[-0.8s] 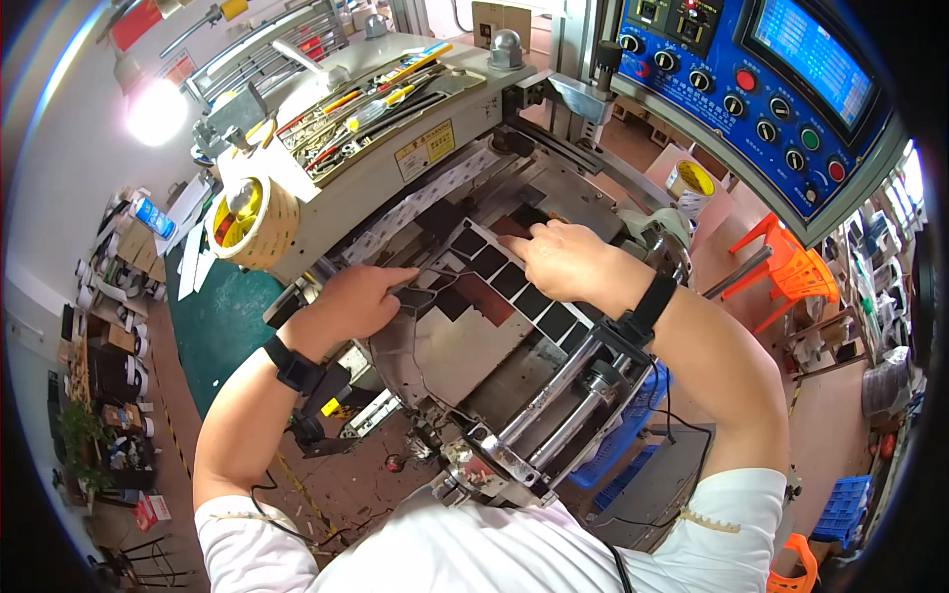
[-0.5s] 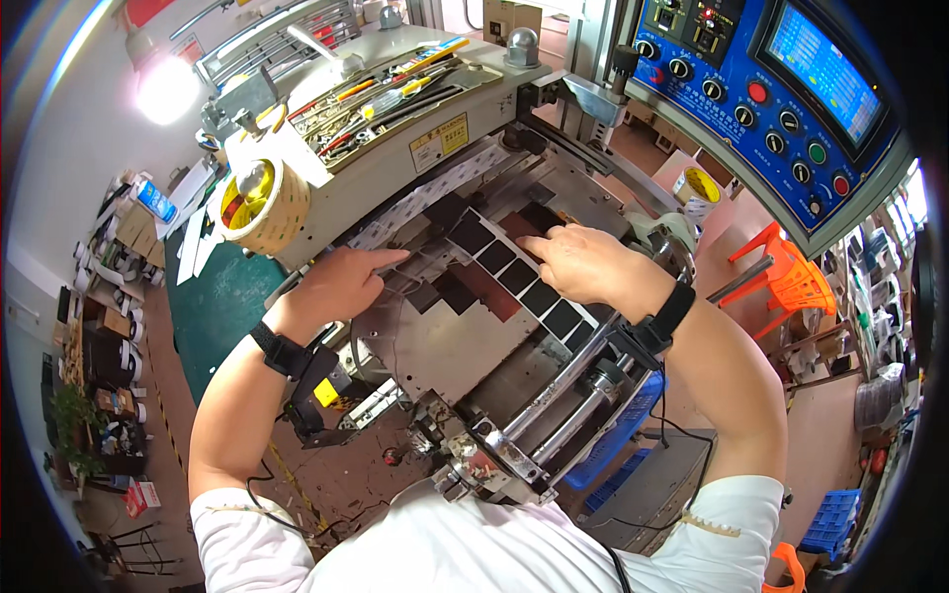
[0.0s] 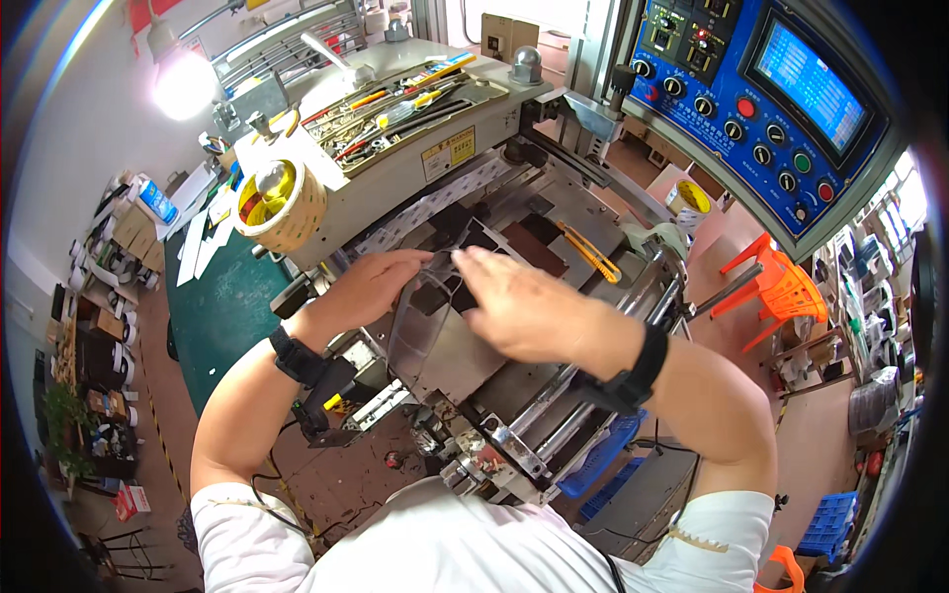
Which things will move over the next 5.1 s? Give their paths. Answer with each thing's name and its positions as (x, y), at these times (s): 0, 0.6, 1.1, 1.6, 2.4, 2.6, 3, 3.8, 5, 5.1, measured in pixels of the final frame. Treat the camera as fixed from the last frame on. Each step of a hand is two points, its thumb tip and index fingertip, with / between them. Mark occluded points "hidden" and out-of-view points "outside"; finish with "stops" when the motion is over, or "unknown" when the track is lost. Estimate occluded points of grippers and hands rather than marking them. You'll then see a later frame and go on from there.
white backing strip with black die-cut squares and a clear trailing end: (480, 242) (506, 265) (483, 246) (500, 255) (506, 265) (505, 266) (504, 267) (533, 274) (537, 304) (537, 304)
left hand: (413, 272)/(429, 257) (432, 285)/(436, 284) (401, 283)/(417, 282) (327, 420)/(331, 424) (320, 419)/(333, 419) (319, 424)/(332, 425) (313, 419)/(326, 422) (326, 400)/(341, 395) (445, 250)/(443, 235) (446, 248)/(445, 232)
right hand: (474, 314)/(468, 262) (431, 315)/(443, 252) (467, 295)/(461, 259) (475, 304)/(476, 266) (438, 310)/(443, 266) (434, 309)/(441, 263) (399, 303)/(410, 256) (517, 324)/(519, 293) (491, 263)/(466, 239) (494, 264)/(467, 239)

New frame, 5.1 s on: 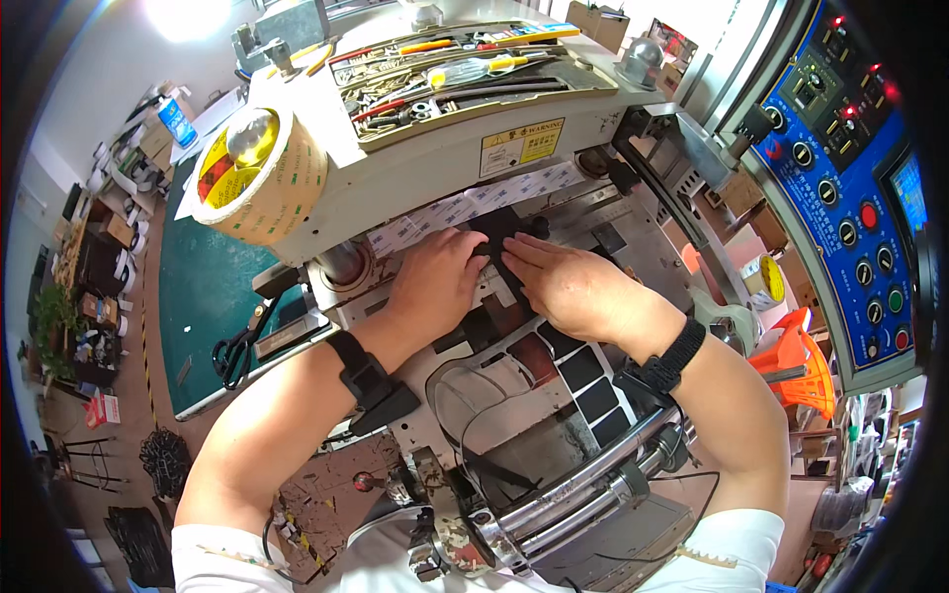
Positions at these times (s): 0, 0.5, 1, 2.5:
white backing strip with black die-cut squares and a clear trailing end: (571, 360) (571, 360) (571, 360) (565, 331)
left hand: (481, 260)/(485, 239) (484, 262)/(486, 239) (489, 264)/(489, 243) (490, 269)/(492, 275)

